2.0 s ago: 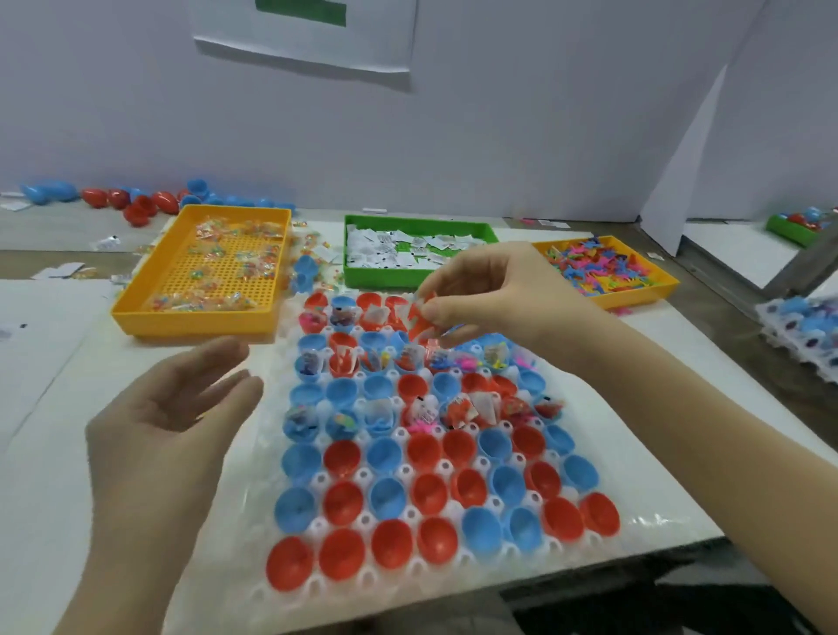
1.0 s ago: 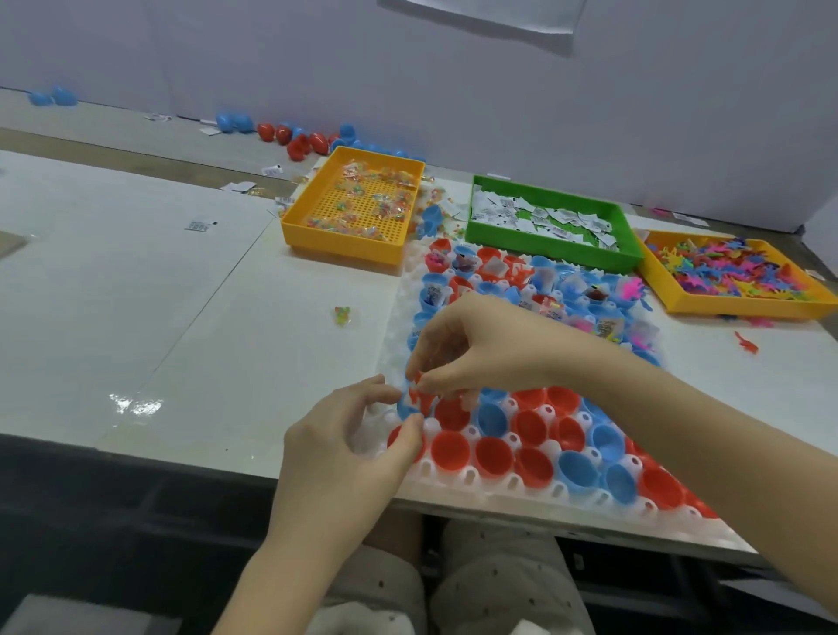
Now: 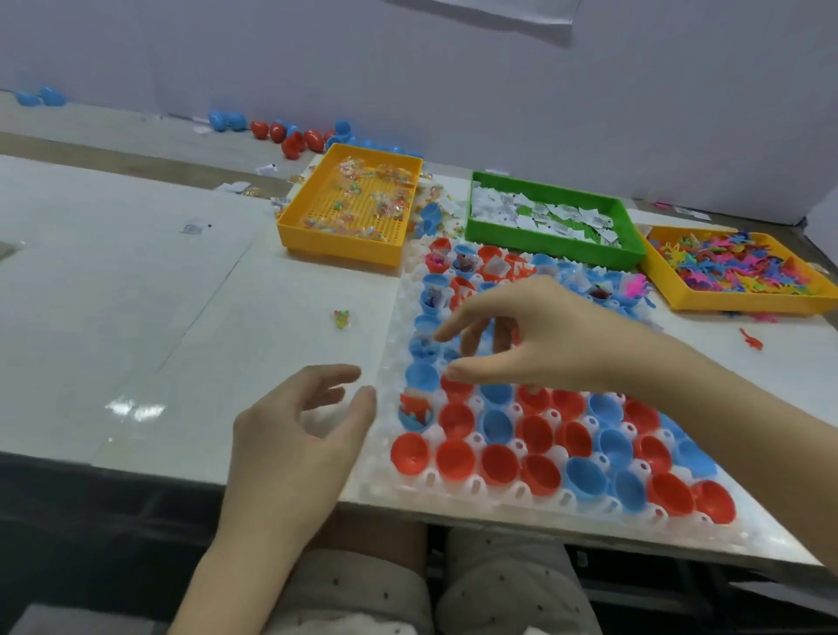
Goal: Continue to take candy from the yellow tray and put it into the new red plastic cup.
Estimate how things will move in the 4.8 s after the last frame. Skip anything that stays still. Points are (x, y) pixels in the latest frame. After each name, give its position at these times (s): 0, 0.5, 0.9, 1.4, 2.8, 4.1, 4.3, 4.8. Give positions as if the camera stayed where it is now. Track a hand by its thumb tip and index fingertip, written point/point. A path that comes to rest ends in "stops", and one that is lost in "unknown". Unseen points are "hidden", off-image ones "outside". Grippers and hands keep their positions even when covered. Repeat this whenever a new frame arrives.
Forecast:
clear candy packet: hidden hidden hidden (451, 147) (488, 177) (495, 159) hidden hidden
white paper slip: hidden hidden hidden hidden (527, 160) (500, 152) (504, 152) (505, 159)
left hand: (375, 388)/(368, 369) (363, 200)/(360, 183) (348, 202)/(350, 200) (465, 131)/(462, 154) (490, 158)/(491, 161) (496, 150)/(498, 140) (498, 144)/(501, 136) (497, 160)/(499, 147)
right hand: (442, 365)/(432, 340) (567, 177)/(563, 156) (547, 178)/(542, 166) (517, 195)/(510, 189) (531, 154)/(527, 142) (498, 155)/(504, 159) (507, 155)/(509, 158) (610, 132)/(609, 144)

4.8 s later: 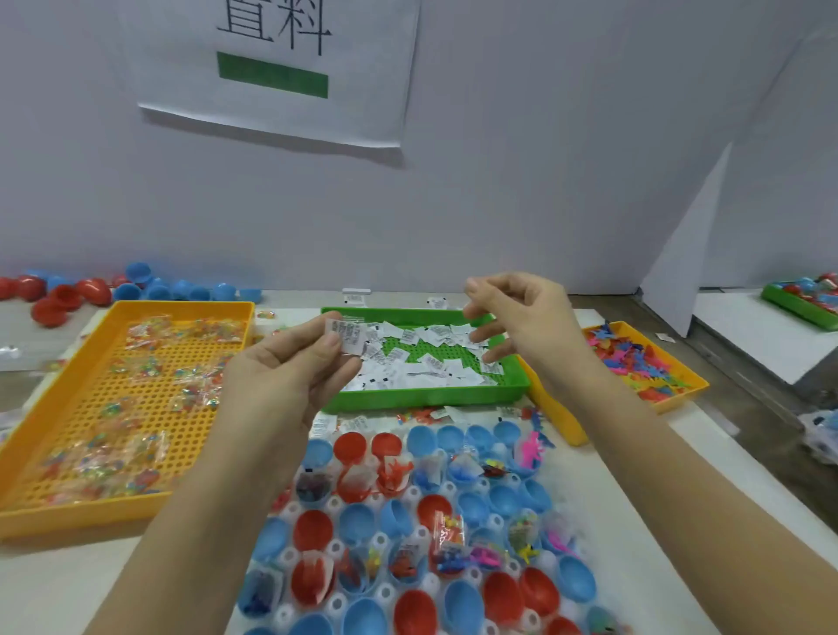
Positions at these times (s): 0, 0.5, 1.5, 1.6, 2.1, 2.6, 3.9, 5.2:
white paper slip: (346, 335) (351, 338) (394, 376) (394, 374) (386, 381) outside hidden hidden
magenta plastic toy: hidden (589, 397) (401, 365) (402, 363) (389, 364) outside outside hidden
left hand: (335, 339)/(335, 321) (336, 343)/(334, 319) (395, 366)/(410, 347) (391, 363)/(406, 343) (381, 367)/(392, 343) outside outside (61, 403)/(91, 372)
right hand: (465, 283)/(467, 293) (581, 402)/(586, 388) (399, 382)/(395, 349) (399, 379)/(395, 349) (385, 377)/(383, 352) outside outside (464, 403)/(446, 392)

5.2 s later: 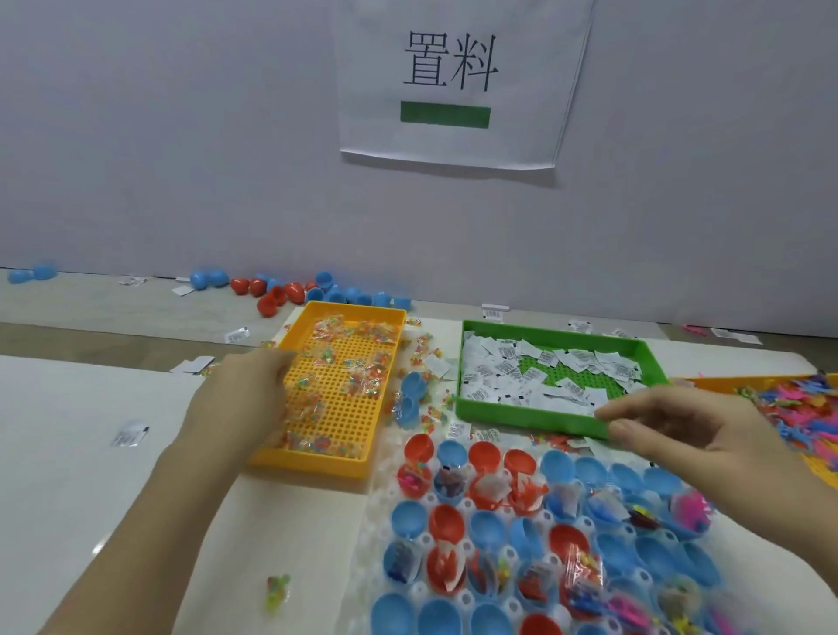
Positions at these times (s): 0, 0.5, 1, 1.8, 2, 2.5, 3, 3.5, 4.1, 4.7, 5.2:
clear candy packet: hidden hidden (395, 370) (420, 354) (438, 361) (481, 378) (495, 395) (482, 382) (485, 377) hidden hidden
white paper slip: hidden hidden hidden (559, 397) (563, 387) (512, 358) (507, 370) (485, 364) (493, 363) (516, 373) (528, 382)
pink plastic toy: hidden hidden hidden hidden hidden hidden hidden hidden hidden (631, 396) (530, 374)
left hand: (272, 374)/(290, 354) (287, 354)/(310, 335) (390, 357)/(404, 357) (422, 349)/(430, 336) (430, 332)/(438, 318) (483, 376)/(485, 371) (494, 375)/(503, 375) (477, 366)/(491, 343) (475, 367)/(491, 358) (504, 376)/(512, 354) (522, 383)/(539, 355)
right hand: (614, 433)/(592, 418) (550, 378)/(544, 378) (560, 403)/(561, 394) (563, 396)/(563, 398) (575, 382)/(572, 381) (527, 358)/(523, 350) (517, 351)/(517, 343) (672, 350)/(661, 340) (790, 457)/(783, 450) (647, 397)/(641, 378) (545, 374)/(540, 370)

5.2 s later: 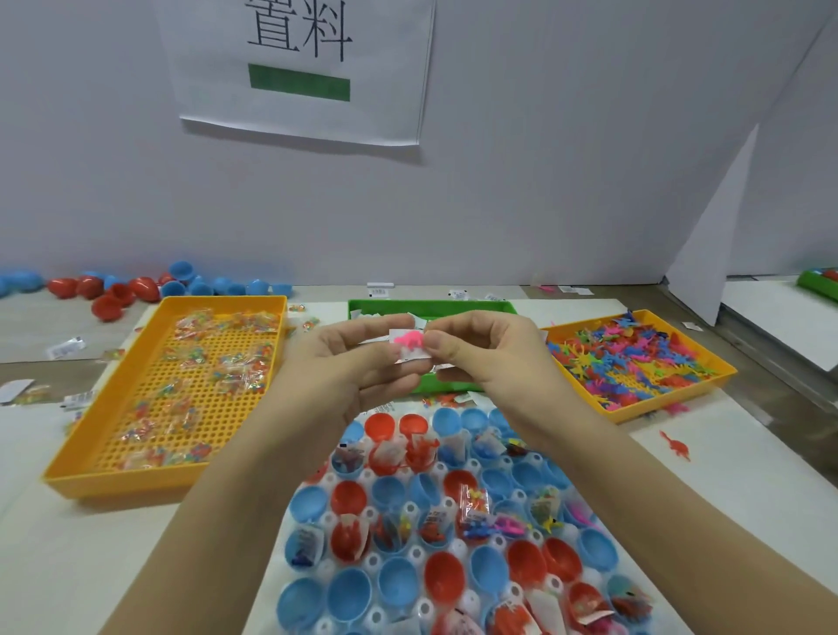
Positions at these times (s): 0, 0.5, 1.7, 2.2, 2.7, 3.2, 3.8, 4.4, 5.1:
white paper slip: (409, 347) hidden outside outside outside hidden hidden hidden hidden
pink plastic toy: (410, 339) (419, 339) outside hidden hidden hidden hidden hidden hidden
clear candy packet: hidden hidden hidden hidden hidden hidden (225, 351) (286, 294) (337, 320)
left hand: (404, 349)/(416, 321) (422, 336)/(428, 305) outside outside outside (210, 386)/(208, 355) (214, 335)/(229, 341) (283, 299)/(308, 306) (342, 316)/(350, 318)
right hand: (423, 337)/(419, 334) (425, 342)/(421, 332) outside outside outside (485, 544)/(455, 509) (425, 375)/(419, 372) (420, 358)/(419, 358) (389, 310)/(385, 304)

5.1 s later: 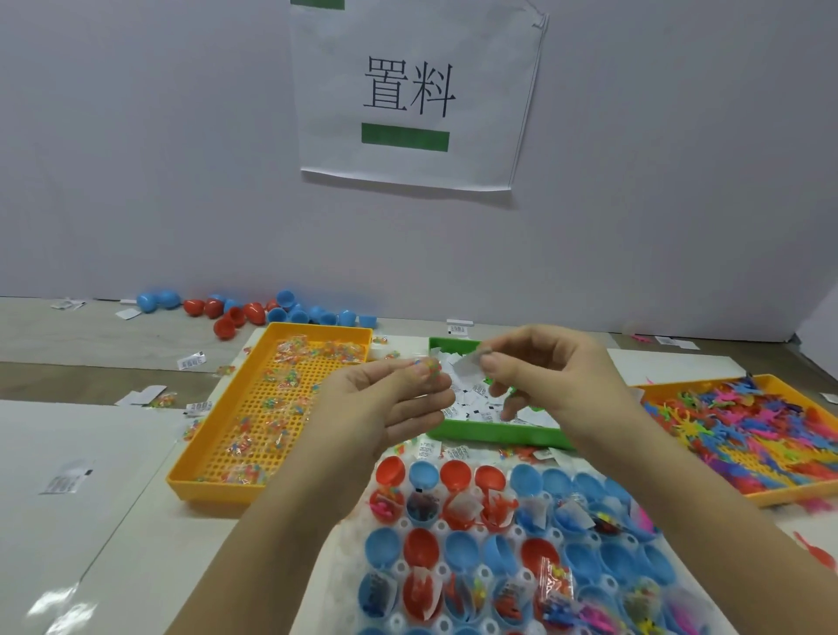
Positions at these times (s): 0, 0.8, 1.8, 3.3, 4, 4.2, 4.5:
white paper slip: (470, 367) (465, 375) (490, 399) (506, 417) (497, 405) (494, 423) (499, 508)
blue plastic toy: hidden hidden hidden (508, 403) (498, 394) (494, 413) (495, 491)
left hand: (432, 364)/(439, 366) (448, 376)/(465, 372) (476, 392)/(495, 383) (495, 399)/(522, 389) (487, 389)/(511, 378) (481, 402)/(513, 400) (482, 476)/(507, 441)
right hand: (478, 362)/(476, 356) (621, 354)/(623, 351) (706, 418)/(707, 417) (528, 391)/(528, 383) (515, 387)/(530, 373) (515, 410)/(514, 356) (500, 484)/(494, 463)

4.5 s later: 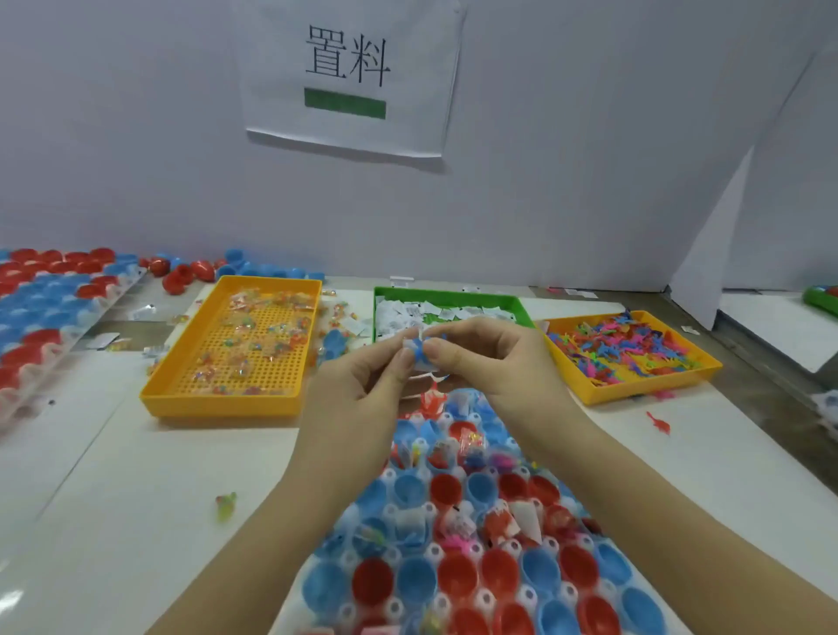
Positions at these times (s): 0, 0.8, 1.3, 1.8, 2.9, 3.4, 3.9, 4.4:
white paper slip: (422, 360) outside outside outside hidden hidden hidden hidden
blue plastic toy: (419, 350) (484, 632) (483, 634) outside hidden hidden hidden hidden
clear candy packet: hidden hidden hidden hidden hidden (280, 326) (303, 315) (336, 302)
white paper slip: hidden hidden hidden hidden hidden hidden (430, 312) (495, 302)
left hand: (411, 349)/(429, 323) (241, 557)/(260, 537) (233, 556)/(256, 538) (221, 518)/(242, 502) (276, 339)/(274, 341) (269, 320)/(278, 318) (287, 309)/(295, 321) (340, 327)/(341, 320)
right hand: (424, 349)/(420, 337) (481, 620)/(481, 606) (462, 617)/(469, 617) outside/(471, 605) (450, 317)/(449, 321) (424, 339)/(425, 338) (431, 297)/(434, 308) (504, 295)/(501, 294)

